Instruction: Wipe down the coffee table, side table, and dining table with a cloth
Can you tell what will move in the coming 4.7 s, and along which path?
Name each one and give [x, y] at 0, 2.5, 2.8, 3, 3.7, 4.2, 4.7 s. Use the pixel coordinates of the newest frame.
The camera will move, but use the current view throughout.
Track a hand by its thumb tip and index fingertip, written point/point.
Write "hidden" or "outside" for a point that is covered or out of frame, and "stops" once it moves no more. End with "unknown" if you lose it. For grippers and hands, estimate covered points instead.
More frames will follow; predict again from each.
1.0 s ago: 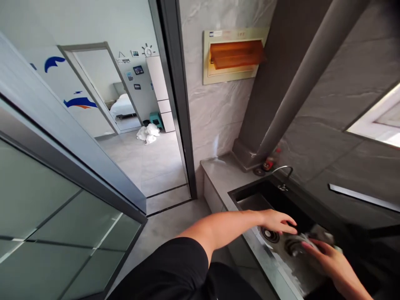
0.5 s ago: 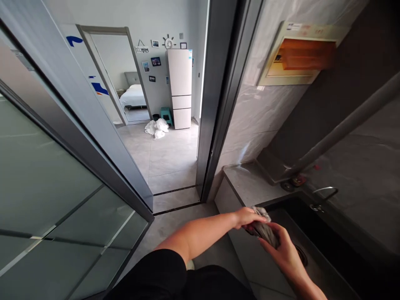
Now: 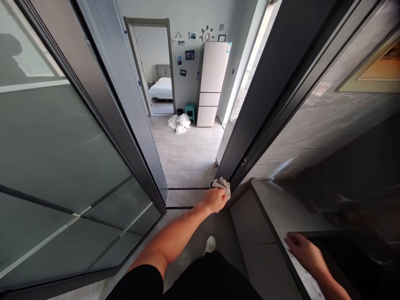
gray cloth with black trim: [221, 186] [162, 99] [153, 104] [148, 104] [125, 97] [112, 96] [92, 90]
left hand: [224, 197]/[224, 201] [151, 93]/[150, 96] [145, 101]/[144, 105] [137, 103]/[136, 104] [122, 93]/[121, 94] [111, 100]/[109, 100] [90, 94]/[89, 93]
right hand: [286, 241]/[287, 244] [170, 90]/[170, 92] unknown

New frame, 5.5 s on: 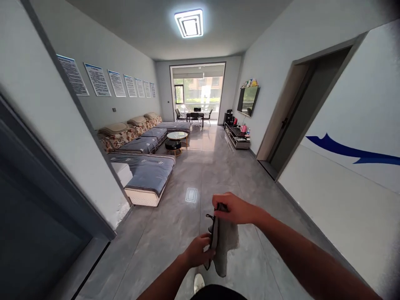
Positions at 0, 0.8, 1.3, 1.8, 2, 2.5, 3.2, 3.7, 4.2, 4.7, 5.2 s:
gray cloth with black trim: [223, 238] [206, 156] [197, 143] [195, 132] [195, 127] [188, 124] [177, 119] [166, 119] [162, 117] [164, 118] [171, 119]
left hand: [214, 254]/[210, 253] [192, 163]/[191, 163] [188, 148]/[190, 148] [189, 135]/[191, 135] [188, 132]/[188, 132] [182, 132]/[183, 131] [171, 122]/[170, 123] [162, 121]/[161, 121] [155, 117]/[155, 117] [159, 118]/[159, 118] [167, 117]/[168, 118]
right hand: [215, 214]/[218, 212] [215, 142]/[219, 141] [204, 134]/[202, 136] [204, 124]/[202, 124] [202, 120]/[200, 120] [190, 118]/[190, 117] [179, 115]/[180, 116] [171, 116]/[171, 116] [166, 116]/[167, 116] [169, 118]/[170, 118] [172, 119]/[173, 120]

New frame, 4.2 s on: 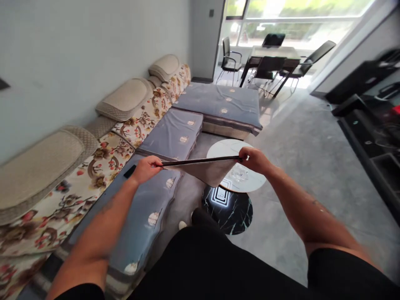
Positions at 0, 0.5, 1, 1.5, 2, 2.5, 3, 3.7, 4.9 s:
gray cloth with black trim: [209, 170] [207, 134] [234, 126] [233, 130] [240, 137] [212, 135] [217, 131] [221, 145] [221, 145]
left hand: [162, 166]/[162, 166] [185, 126]/[186, 127] [217, 111]/[218, 113] [234, 119]/[234, 120] [233, 125]/[233, 126] [217, 126]/[217, 127] [228, 118]/[230, 119] [217, 134]/[217, 135] [215, 133]/[214, 134]
right hand: [236, 159]/[242, 159] [234, 136]/[238, 138] [246, 138]/[245, 142] [238, 141]/[236, 145] [227, 148]/[227, 146] [207, 146]/[207, 146] [221, 141]/[221, 144] [206, 153]/[206, 151] [207, 152]/[208, 152]

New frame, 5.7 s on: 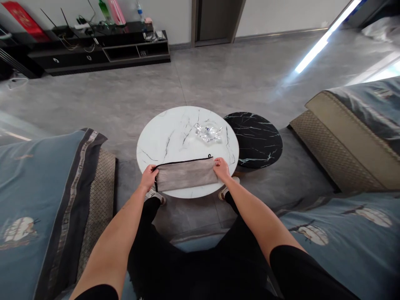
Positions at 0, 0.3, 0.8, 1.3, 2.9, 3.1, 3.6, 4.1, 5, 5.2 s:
gray cloth with black trim: [186, 174] [186, 174] [186, 173] [191, 188] [195, 231] [190, 215] [185, 170] [189, 186] [187, 186] [186, 181]
left hand: [159, 170]/[158, 168] [160, 169]/[158, 165] [161, 180]/[152, 173] [163, 199]/[159, 193] [165, 216]/[154, 208] [163, 190]/[157, 185] [170, 187]/[170, 188] [181, 222]/[183, 222] [179, 209]/[176, 206] [175, 184]/[175, 182]
right hand: [214, 168]/[214, 163] [216, 168]/[215, 162] [215, 174]/[218, 173] [220, 193]/[224, 193] [229, 198]/[212, 191] [214, 176]/[203, 170] [205, 183]/[200, 182] [210, 218]/[203, 212] [203, 207]/[191, 198] [197, 188]/[195, 188]

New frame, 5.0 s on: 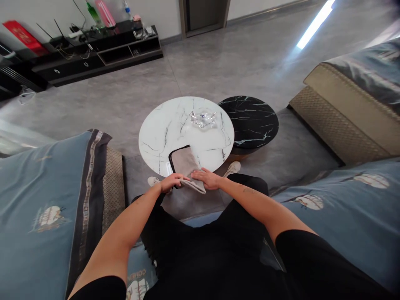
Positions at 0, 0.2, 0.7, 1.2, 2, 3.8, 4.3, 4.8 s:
gray cloth with black trim: [186, 167] [184, 164] [183, 159] [183, 164] [185, 176] [184, 136] [189, 158] [189, 160]
left hand: [179, 185]/[177, 183] [175, 165]/[174, 164] [179, 166]/[166, 157] [183, 173]/[179, 171] [166, 176]/[152, 148] [173, 149]/[175, 148] [189, 164]/[191, 159] [183, 151]/[182, 148]
right hand: [203, 185]/[191, 178] [196, 169]/[194, 169] [196, 159]/[196, 153] [196, 172]/[199, 170] [192, 155]/[193, 145] [202, 142]/[196, 142] [212, 177]/[206, 174] [197, 147]/[196, 142]

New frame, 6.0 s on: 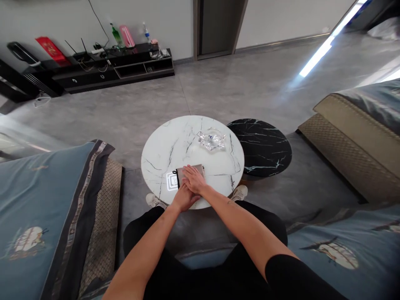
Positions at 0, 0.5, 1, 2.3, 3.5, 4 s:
gray cloth with black trim: [191, 177] [201, 182] [203, 183] [200, 182] [213, 186] [159, 188]
right hand: [183, 180]/[180, 172] [192, 182]/[192, 170] [212, 166]/[212, 166] [272, 203]/[271, 198] [315, 249]/[321, 240] [318, 250]/[324, 240]

